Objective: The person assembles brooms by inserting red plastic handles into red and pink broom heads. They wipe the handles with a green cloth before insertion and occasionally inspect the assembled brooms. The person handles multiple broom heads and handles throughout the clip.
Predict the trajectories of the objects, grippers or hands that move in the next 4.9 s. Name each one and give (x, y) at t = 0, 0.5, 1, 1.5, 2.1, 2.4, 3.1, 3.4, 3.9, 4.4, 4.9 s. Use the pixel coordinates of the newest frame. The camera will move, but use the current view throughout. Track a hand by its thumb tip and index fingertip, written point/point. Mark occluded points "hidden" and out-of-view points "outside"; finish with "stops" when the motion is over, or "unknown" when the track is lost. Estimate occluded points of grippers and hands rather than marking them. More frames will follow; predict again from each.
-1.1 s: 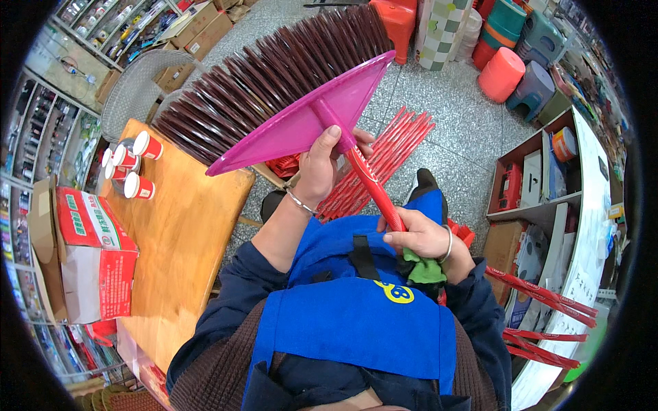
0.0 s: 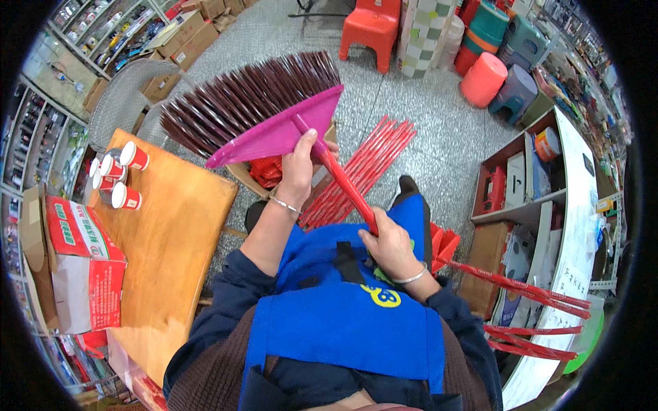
pink broom with brown bristles and red handle: (301, 125) (297, 127) (329, 146) (346, 153) (343, 154) (344, 160) (359, 159) (375, 144) (323, 133) (305, 128) (316, 141)
green and grey cloth: (385, 274) (398, 276) (376, 160) (397, 123) (421, 166) (349, 176) (273, 260) (292, 208) (367, 245) (368, 233) (393, 142)
left hand: (309, 130)/(328, 141) (298, 129)/(326, 142) (334, 154)/(346, 144) (347, 163)/(367, 165) (364, 173)/(370, 172) (371, 184)/(371, 165) (386, 193)/(390, 189) (373, 190)/(380, 181) (328, 149)/(347, 141) (335, 140)/(335, 145) (341, 152)/(353, 150)
right hand: (364, 234)/(372, 212) (400, 263)/(414, 259) (376, 160)/(369, 141) (389, 162)/(380, 145) (430, 140)/(420, 133) (362, 165)/(356, 149) (306, 221)/(296, 193) (334, 164)/(319, 149) (379, 222)/(369, 211) (357, 221)/(372, 207) (358, 162)/(351, 146)

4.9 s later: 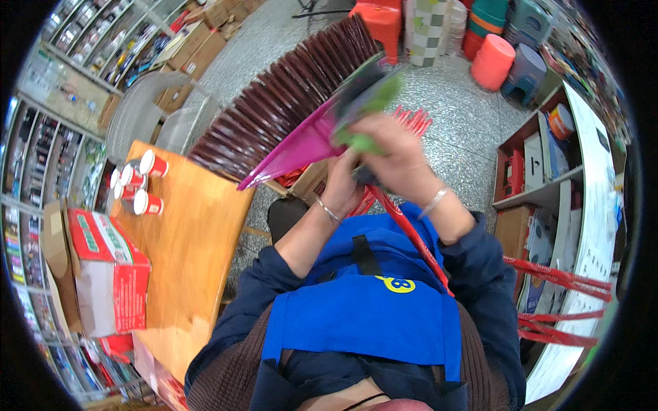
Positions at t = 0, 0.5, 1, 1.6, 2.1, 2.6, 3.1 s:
pink broom with brown bristles and red handle: (327, 134) (339, 143) (355, 131) (366, 136) (303, 113) (313, 93) (319, 107)
green and grey cloth: (363, 106) (385, 82) (387, 135) (282, 196) (458, 217) (443, 245) (463, 251)
left hand: (352, 142)/(364, 139) (375, 155)/(371, 162) (381, 141)/(385, 141) (395, 152)/(397, 164) (308, 111)/(330, 122) (308, 93)/(340, 104) (318, 106)/(342, 104)
right hand: (366, 149)/(358, 133) (404, 115)/(393, 101) (383, 130)/(380, 115) (288, 228)/(266, 220) (466, 191)/(477, 209) (417, 242)/(426, 231) (413, 243)/(419, 229)

